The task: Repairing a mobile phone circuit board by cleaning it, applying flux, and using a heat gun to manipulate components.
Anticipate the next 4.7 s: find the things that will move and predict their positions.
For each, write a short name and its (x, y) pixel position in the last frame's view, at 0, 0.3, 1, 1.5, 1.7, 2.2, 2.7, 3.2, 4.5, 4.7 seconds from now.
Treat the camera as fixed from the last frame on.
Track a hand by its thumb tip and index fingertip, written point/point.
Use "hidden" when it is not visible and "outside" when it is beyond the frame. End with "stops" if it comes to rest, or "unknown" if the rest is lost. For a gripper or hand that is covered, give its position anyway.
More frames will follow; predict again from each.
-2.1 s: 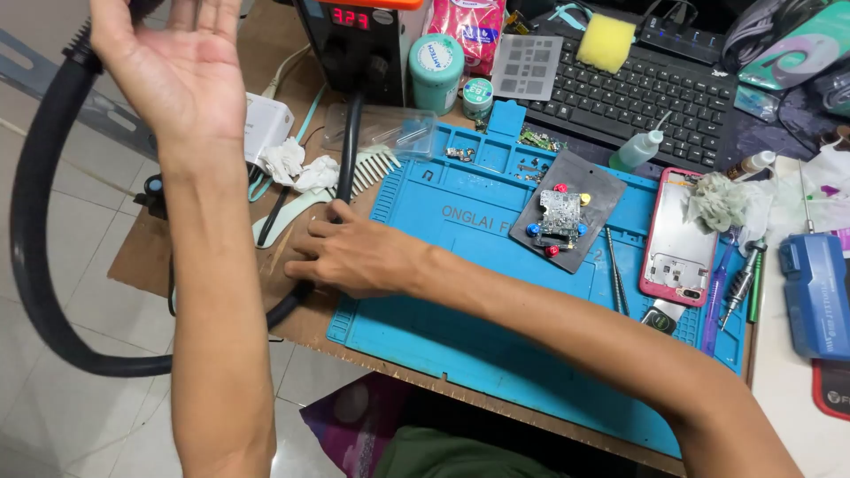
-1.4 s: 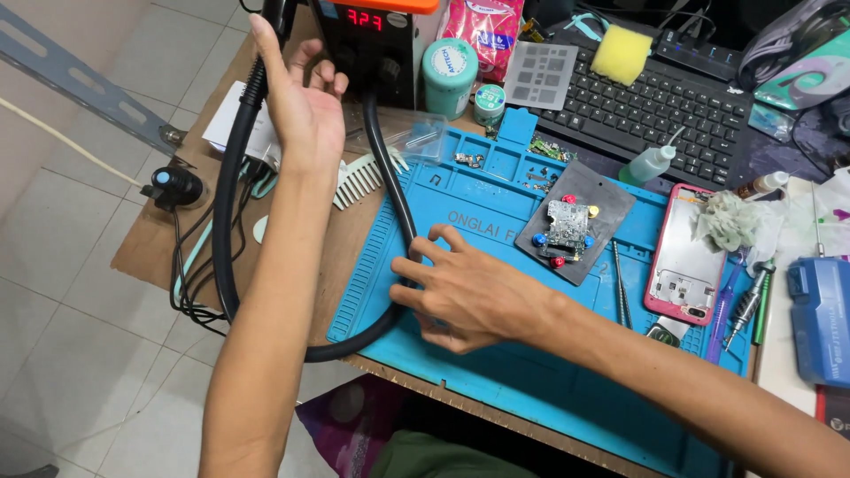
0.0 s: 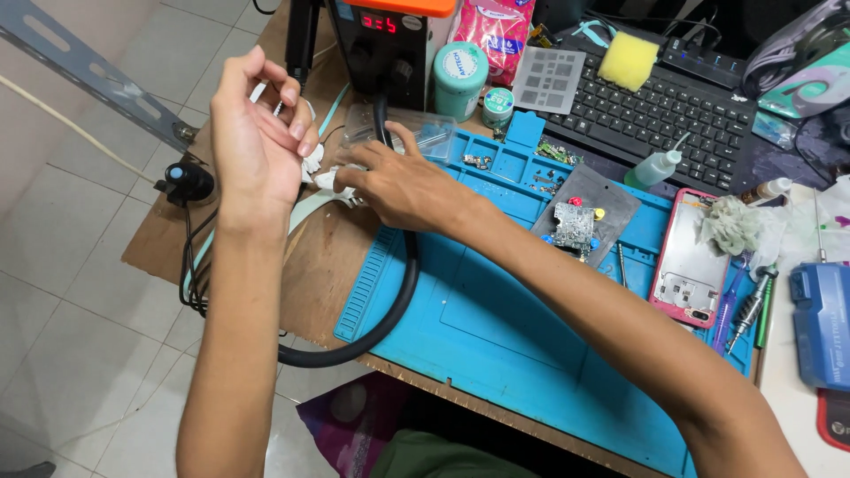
white tissue: (340, 185) (346, 184) (612, 220) (691, 244) (742, 235) (732, 239) (727, 243) (715, 243) (722, 240) (727, 238)
translucent green needle-tip squeeze bottle: (653, 169) (653, 169) (653, 169) (653, 169) (653, 169) (672, 158) (662, 209) (676, 208) (678, 204) (670, 190)
left hand: (260, 56)/(274, 82) (292, 67)/(303, 103) (591, 230)/(587, 216) (669, 236)/(680, 229) (669, 178)/(670, 155) (688, 173)/(685, 150) (661, 223)/(701, 193) (691, 205)/(717, 205) (679, 201)/(710, 193) (666, 209)/(701, 179)
right hand: (364, 183)/(340, 184) (379, 189)/(348, 185) (625, 236)/(640, 210) (702, 251)/(708, 231) (760, 239)/(762, 220) (746, 243)/(738, 217) (743, 243)/(730, 225) (741, 242)/(723, 222) (748, 243)/(729, 221) (758, 239)/(739, 216)

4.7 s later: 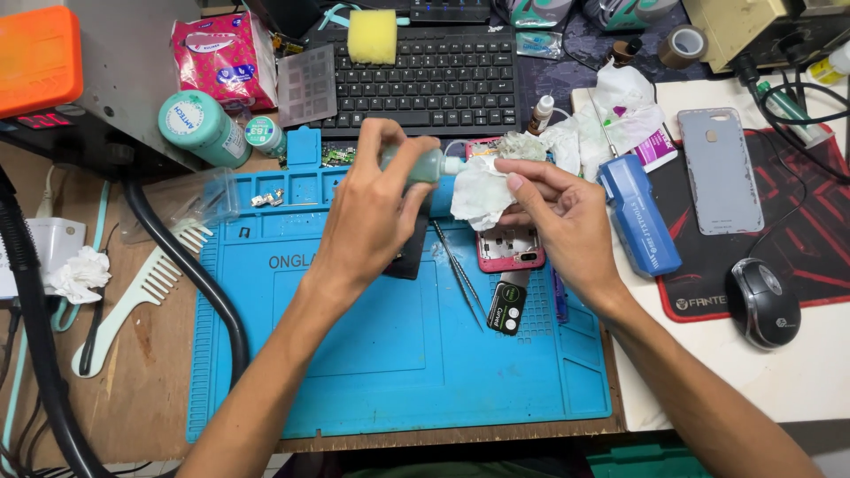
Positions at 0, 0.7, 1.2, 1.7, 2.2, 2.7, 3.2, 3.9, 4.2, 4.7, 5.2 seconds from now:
white tissue: (481, 193) (490, 178) (485, 180) (436, 201) (367, 220) (360, 228) (375, 222) (382, 222) (376, 221) (376, 223) (370, 231)
translucent green needle-tip squeeze bottle: (420, 165) (433, 128) (438, 135) (429, 137) stops
left hand: (426, 184)/(431, 147) (441, 141)/(431, 122) (446, 154)/(438, 127) (308, 149)/(315, 143) (274, 212)/(283, 213) (334, 247)/(333, 234) (363, 265)/(364, 223) (377, 264)/(371, 219) (378, 261)/(366, 222) (360, 249)/(358, 213) (343, 252)/(354, 225)
right hand: (509, 181)/(494, 162) (519, 171)/(507, 149) (512, 175)/(501, 151) (460, 201)/(452, 173) (366, 293)/(352, 245) (367, 312)/(356, 234) (370, 306)/(361, 234) (378, 294)/(366, 236) (380, 293)/(363, 235) (378, 298)/(360, 233) (403, 251)/(385, 220)

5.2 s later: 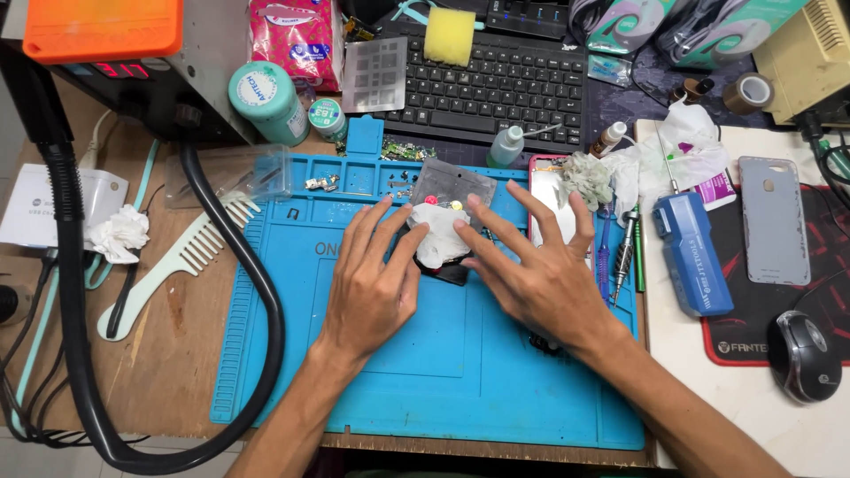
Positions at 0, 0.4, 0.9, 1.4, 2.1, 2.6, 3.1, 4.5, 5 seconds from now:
white tissue: (438, 234) (440, 233) (508, 194) (413, 230) (415, 226) (423, 214) (425, 216) (392, 215) (411, 220)
translucent green needle-tip squeeze bottle: (506, 147) (506, 147) (506, 147) (506, 147) (506, 147) (506, 147) (506, 147) (517, 196) (501, 246)
left hand: (407, 251)/(425, 226) (402, 249)/(423, 230) (399, 248)/(422, 230) (393, 245)/(415, 226) (407, 253)/(413, 247) (442, 264)/(449, 229) (428, 269)/(445, 232) (378, 233)/(384, 230) (405, 240)/(410, 233)
right hand: (467, 258)/(458, 225) (472, 240)/(471, 237) (527, 219)/(535, 222) (425, 300)/(415, 242) (492, 252)/(491, 204) (478, 256)/(479, 217) (481, 252)/(476, 220) (503, 221)/(516, 176) (499, 260)/(499, 230)

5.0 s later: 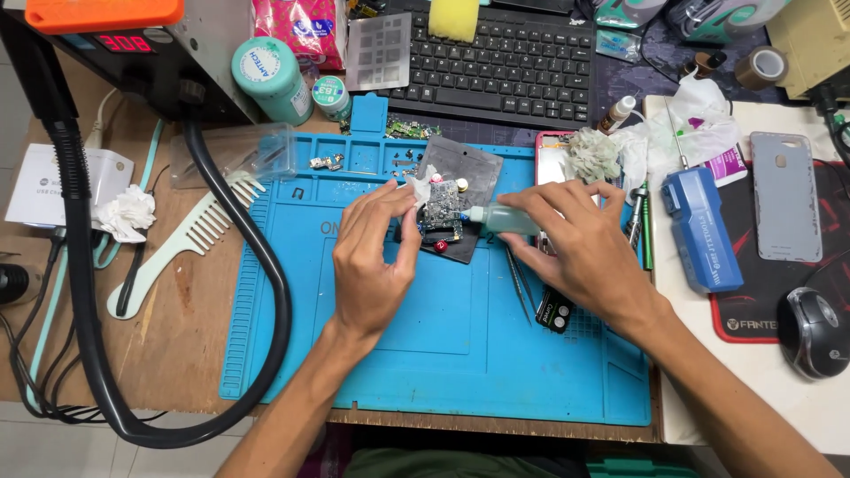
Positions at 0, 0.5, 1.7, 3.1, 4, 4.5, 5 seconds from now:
white tissue: (417, 193) (413, 196) (390, 182) (439, 206) (439, 207) (440, 203) (433, 209)
translucent green needle-tip squeeze bottle: (507, 220) (492, 213) (521, 175) (518, 122) stops
left hand: (412, 213)/(416, 206) (392, 199)/(395, 201) (373, 191)/(377, 192) (453, 253)/(453, 213) (398, 224)/(418, 188) (406, 227)/(425, 194) (392, 224)/(401, 193)
right hand: (506, 235)/(505, 204) (487, 234)/(491, 194) (508, 194)/(516, 156) (507, 143)/(529, 110) (433, 287)/(424, 217) (431, 276)/(419, 210) (464, 241)/(452, 219)

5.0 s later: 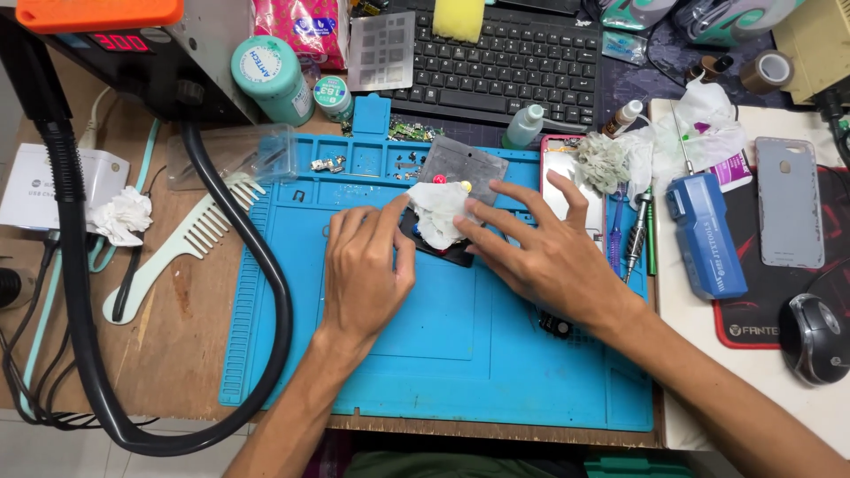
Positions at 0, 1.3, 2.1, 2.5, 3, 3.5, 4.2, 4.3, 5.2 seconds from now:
white tissue: (438, 212) (435, 210) (479, 165) (442, 210) (441, 211) (438, 209) (516, 147) (512, 137) (449, 209)
right hand: (470, 245)/(458, 223) (472, 249)/(430, 217) (513, 204)/(493, 177) (444, 266)/(435, 225) (446, 274)/(432, 232) (443, 276)/(429, 228) (552, 151)/(538, 148) (537, 169)/(531, 149) (477, 241)/(456, 229)

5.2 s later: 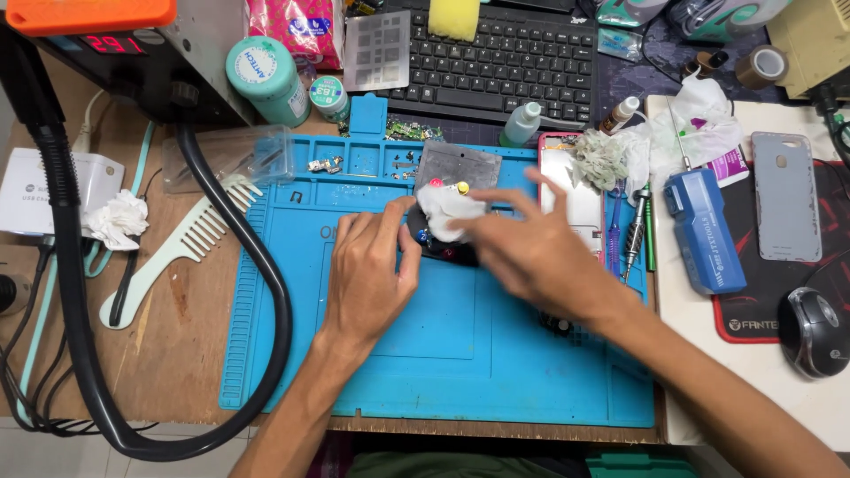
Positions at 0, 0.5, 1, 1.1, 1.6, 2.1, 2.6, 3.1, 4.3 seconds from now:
white tissue: (449, 210) (517, 184) (590, 157) stops
left hand: (400, 228)/(416, 203) (440, 259)/(420, 188) stops
right hand: (477, 242)/(456, 230) (500, 179)/(491, 163) (451, 186)/(461, 178) (451, 183)/(461, 179) (467, 194)/(467, 181) (468, 193)/(472, 188) (467, 191)/(474, 190) (473, 190)/(473, 185) (466, 235)/(431, 177)

